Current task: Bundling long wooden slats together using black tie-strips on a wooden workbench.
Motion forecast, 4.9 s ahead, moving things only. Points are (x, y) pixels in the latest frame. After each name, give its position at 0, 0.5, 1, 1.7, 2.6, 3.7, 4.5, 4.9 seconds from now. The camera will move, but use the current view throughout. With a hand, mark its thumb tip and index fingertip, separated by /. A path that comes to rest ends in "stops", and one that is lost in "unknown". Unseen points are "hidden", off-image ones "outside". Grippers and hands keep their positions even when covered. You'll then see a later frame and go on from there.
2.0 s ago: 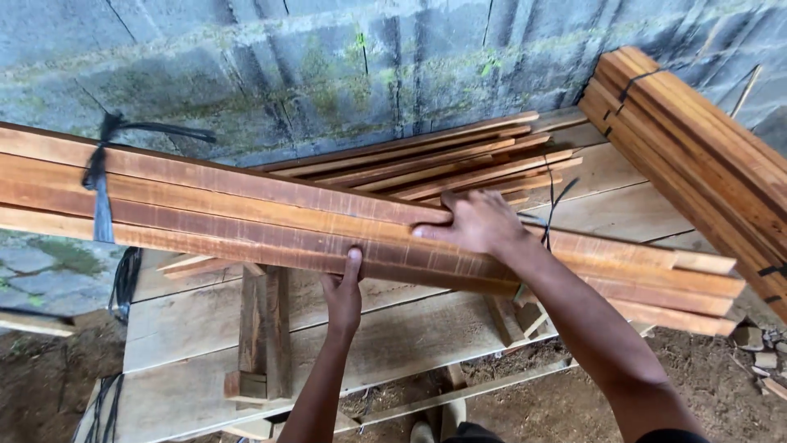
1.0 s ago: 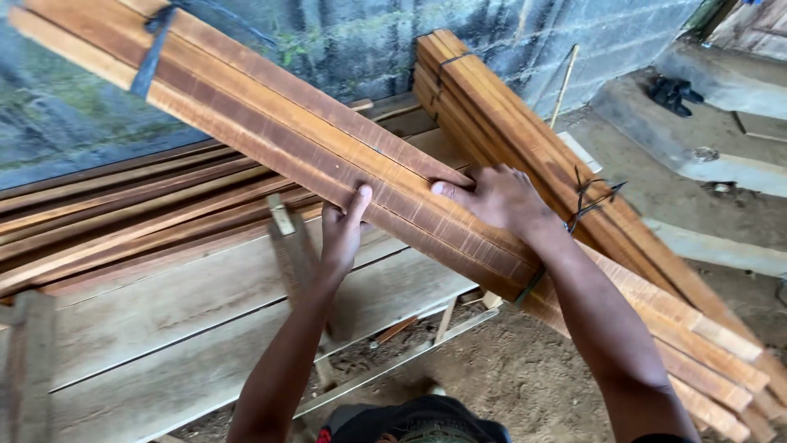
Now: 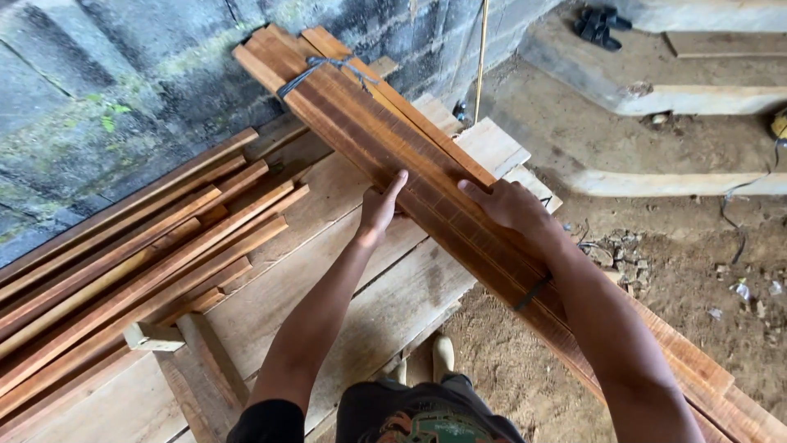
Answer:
tied bundle of wooden slats: (467, 234) (473, 212) (448, 191) (450, 184) (445, 174) (249, 181) hidden hidden
left hand: (400, 177)/(392, 191) (401, 154)/(372, 153) (421, 172)/(377, 155) (413, 179)/(389, 141) (392, 198)/(393, 185) outside outside outside
right hand: (463, 188)/(485, 217) (463, 162)/(489, 150) (411, 216)/(425, 156) (404, 188)/(412, 134) (400, 182)/(402, 139) (162, 391)/(141, 363) (121, 374)/(104, 355) (98, 365)/(86, 333)

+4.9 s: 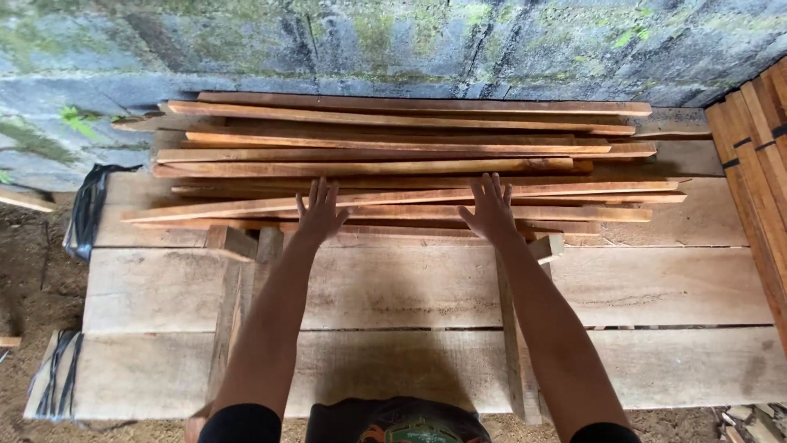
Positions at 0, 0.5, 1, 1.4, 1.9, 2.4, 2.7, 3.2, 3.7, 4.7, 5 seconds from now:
long pointed wooden slat: (406, 197) (392, 202) (392, 182) (379, 230) (374, 263) (381, 255) (385, 263) (385, 265) (385, 284) (374, 288) (374, 299)
left hand: (345, 214)/(336, 188) (350, 217)/(331, 192) (335, 192)/(322, 181) (304, 236)/(289, 221) (313, 268)/(303, 255) (315, 250)/(312, 250) (312, 261)/(309, 249) (312, 264)/(309, 251) (304, 294)/(301, 277) (338, 276)/(321, 280) (337, 304)/(321, 304)
right hand: (461, 211)/(470, 179) (442, 209)/(461, 182) (457, 188)/(470, 172) (462, 238)/(487, 226) (437, 273)/(454, 258) (440, 258)/(446, 250) (441, 266)/(452, 254) (450, 269)/(451, 250) (448, 302)/(454, 281) (431, 278)/(450, 294) (437, 288)/(448, 300)

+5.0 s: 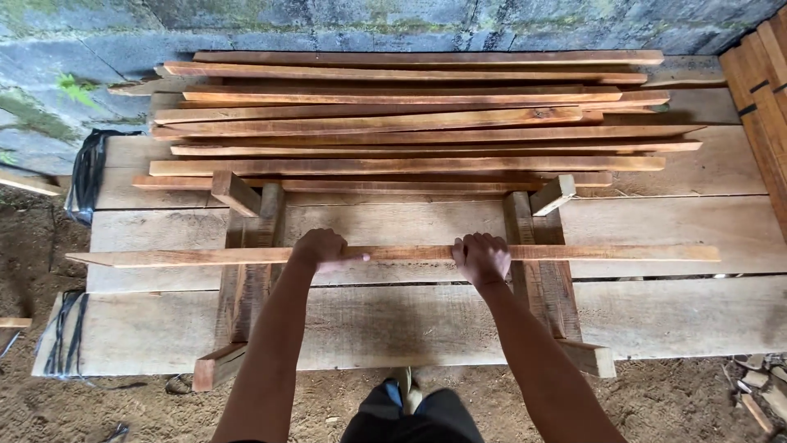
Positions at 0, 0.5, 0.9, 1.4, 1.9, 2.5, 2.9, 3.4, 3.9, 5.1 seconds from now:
long pointed wooden slat: (396, 253) (395, 255) (397, 268) (400, 271) (404, 292) (400, 305) (397, 308) (403, 312) (403, 303) (403, 303)
left hand: (359, 258)/(341, 261) (362, 268)/(331, 255) (362, 277)/(341, 253) (351, 270)/(349, 249) (341, 291)/(342, 293) (344, 300)/(339, 298) (346, 306)/(345, 305) (367, 332)/(355, 309) (377, 332)/(375, 316) (337, 184)/(338, 165)
right hand: (460, 241)/(471, 254) (455, 251)/(468, 249) (458, 277)/(469, 257) (472, 284)/(473, 265) (475, 300)/(478, 299) (479, 305)/(483, 293) (480, 317)/(488, 306) (461, 322)/(483, 307) (485, 310)/(486, 310) (479, 171)/(484, 153)

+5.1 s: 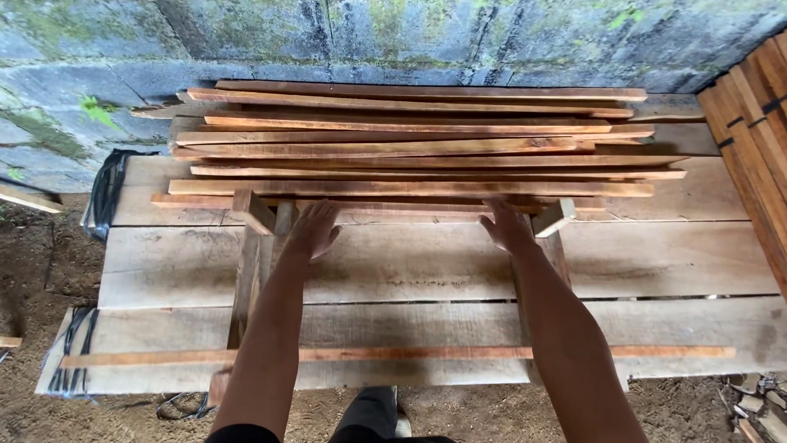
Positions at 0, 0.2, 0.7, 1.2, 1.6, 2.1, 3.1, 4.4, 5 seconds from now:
long wooden slat: (412, 188) (412, 188) (404, 197) (404, 171) (399, 234) (406, 240) (409, 255) (405, 276) (409, 281)
left hand: (336, 230)/(339, 210) (338, 204)/(337, 176) (328, 192)/(326, 185) (304, 174)/(303, 171) (318, 244)/(306, 227) (338, 245)/(327, 230) (334, 254)/(328, 242) (336, 299)/(318, 273) (329, 317)/(315, 297)
right hand: (479, 218)/(483, 201) (476, 199)/(482, 178) (477, 207)/(484, 186) (496, 187)/(512, 170) (480, 244)/(492, 226) (469, 248)/(476, 232) (471, 260)/(477, 242) (466, 311)/(483, 273) (467, 288)/(477, 266)

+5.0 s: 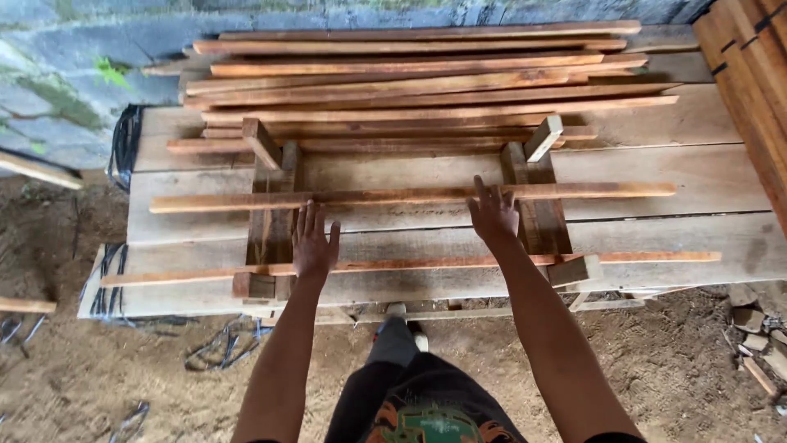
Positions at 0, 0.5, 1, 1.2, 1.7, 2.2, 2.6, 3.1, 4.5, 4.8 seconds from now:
long wooden slat: (412, 196) (410, 206) (408, 209) (410, 209) (412, 215) (410, 224) (407, 235) (407, 244) stops
left hand: (338, 225)/(324, 209) (333, 227)/(323, 205) (331, 227)/(323, 205) (332, 231)/(325, 210) (330, 229)/(323, 219) (329, 230)/(328, 220) (329, 227)/(326, 228) (331, 225)/(330, 238) (343, 231)/(330, 230) (335, 191)/(335, 191)
right hand: (467, 202)/(476, 181) (473, 207)/(480, 201) (469, 219)/(477, 198) (472, 219)/(479, 204) (468, 220)/(479, 204) (465, 229)/(473, 214) (466, 225)/(476, 228) (469, 224)/(477, 234) (470, 200)/(475, 219) (476, 174)/(480, 182)

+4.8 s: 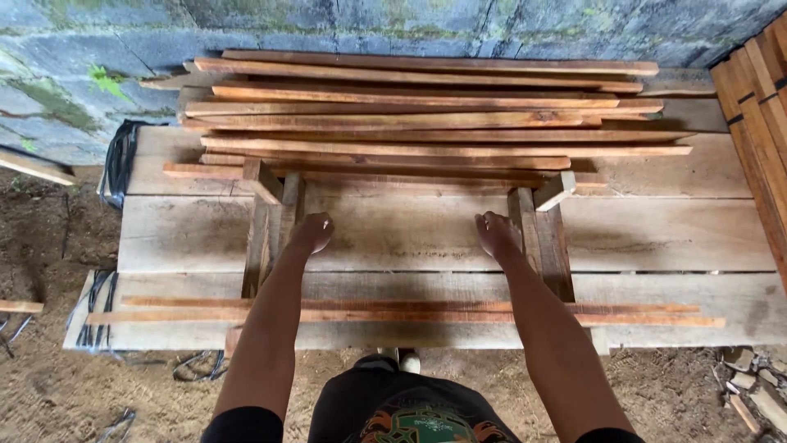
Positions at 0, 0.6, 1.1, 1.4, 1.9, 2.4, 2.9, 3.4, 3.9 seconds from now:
wooden slat with a knot: (384, 121) (384, 121) (393, 124) (392, 125) (388, 171) (399, 207) (398, 203) (399, 212) (398, 224)
left hand: (330, 227)/(330, 224) (343, 151)/(335, 131) (341, 137)/(330, 113) (336, 139)/(330, 116) (339, 177)/(327, 165) (347, 213)/(344, 195) (351, 194)/(340, 184) (353, 216)/(344, 200) (339, 239)/(340, 218)
right hand: (479, 220)/(482, 225) (482, 158)/(484, 145) (462, 131)/(469, 110) (468, 133)/(476, 118) (488, 176)/(504, 157) (461, 212)/(474, 198) (464, 200)/(473, 196) (470, 215)/(477, 203) (476, 237)/(486, 212)

